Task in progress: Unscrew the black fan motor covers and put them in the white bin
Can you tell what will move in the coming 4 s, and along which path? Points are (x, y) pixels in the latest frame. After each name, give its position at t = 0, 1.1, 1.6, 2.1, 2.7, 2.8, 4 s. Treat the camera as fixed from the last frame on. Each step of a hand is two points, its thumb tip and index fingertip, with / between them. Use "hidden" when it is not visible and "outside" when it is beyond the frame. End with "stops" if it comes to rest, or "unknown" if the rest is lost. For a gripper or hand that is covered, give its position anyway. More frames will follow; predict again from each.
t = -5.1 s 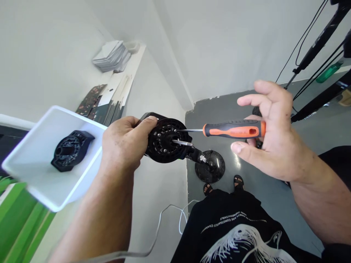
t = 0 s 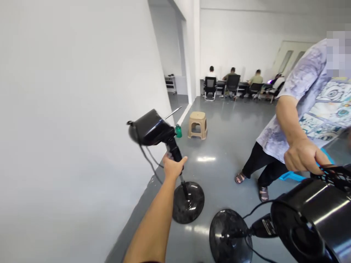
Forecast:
black vented motor cover: (336, 175) (336, 175) (336, 175) (336, 175) (336, 175) outside hidden

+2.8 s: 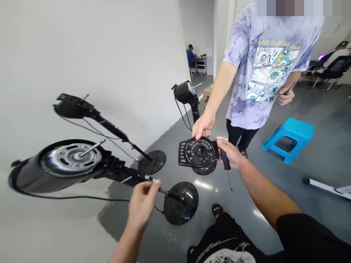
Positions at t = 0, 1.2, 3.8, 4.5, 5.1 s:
orange and black screwdriver: (227, 162) (141, 185) (117, 144) (126, 151) (133, 147)
black vented motor cover: (199, 153) (154, 166) (82, 159) (108, 145) (114, 139)
left hand: (160, 171)/(151, 177) (105, 181)/(114, 192) unknown
right hand: (214, 144)/(212, 145) (121, 193)/(125, 178) (90, 164)/(83, 135) (101, 169)/(106, 140) (117, 167)/(112, 138)

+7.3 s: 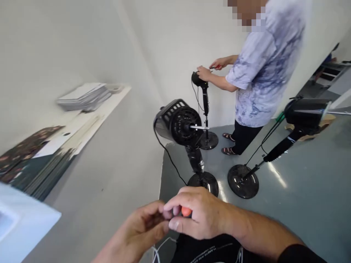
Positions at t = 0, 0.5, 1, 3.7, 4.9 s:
orange and black screwdriver: (186, 211) (208, 212) hidden (248, 125) (235, 122)
left hand: (170, 224)/(165, 224) (201, 221)/(196, 205) (195, 188)/(190, 200) (161, 109)/(156, 121) unknown
right hand: (167, 226)/(163, 209) (185, 231)/(191, 222) (189, 193)/(194, 202) (247, 120)/(260, 119) (234, 137)/(238, 119)

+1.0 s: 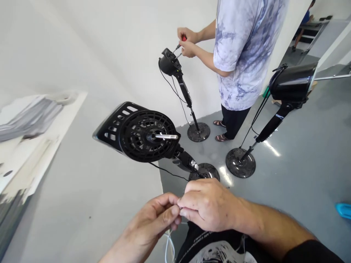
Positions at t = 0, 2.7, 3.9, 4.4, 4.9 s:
orange and black screwdriver: hidden (223, 124) (203, 124) (215, 125) (213, 122)
left hand: (181, 205)/(181, 214) (114, 117)/(112, 134) unknown
right hand: (176, 210)/(186, 214) (221, 116)/(238, 112) (205, 147)/(207, 119) (220, 130)/(228, 105) (224, 138)/(234, 91)

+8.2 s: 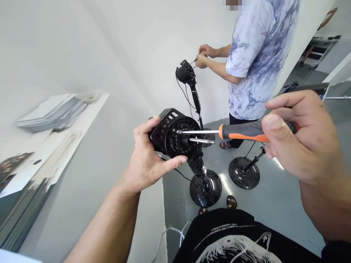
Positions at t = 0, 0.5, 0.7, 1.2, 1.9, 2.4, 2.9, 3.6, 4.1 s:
orange and black screwdriver: (246, 131) (247, 136) (244, 132) (247, 138) (245, 134) (245, 131) (243, 136) (244, 136) (244, 144)
right hand: (255, 133)/(266, 109) (249, 151)/(268, 97) (255, 142)/(265, 100) (251, 149)/(262, 109) unknown

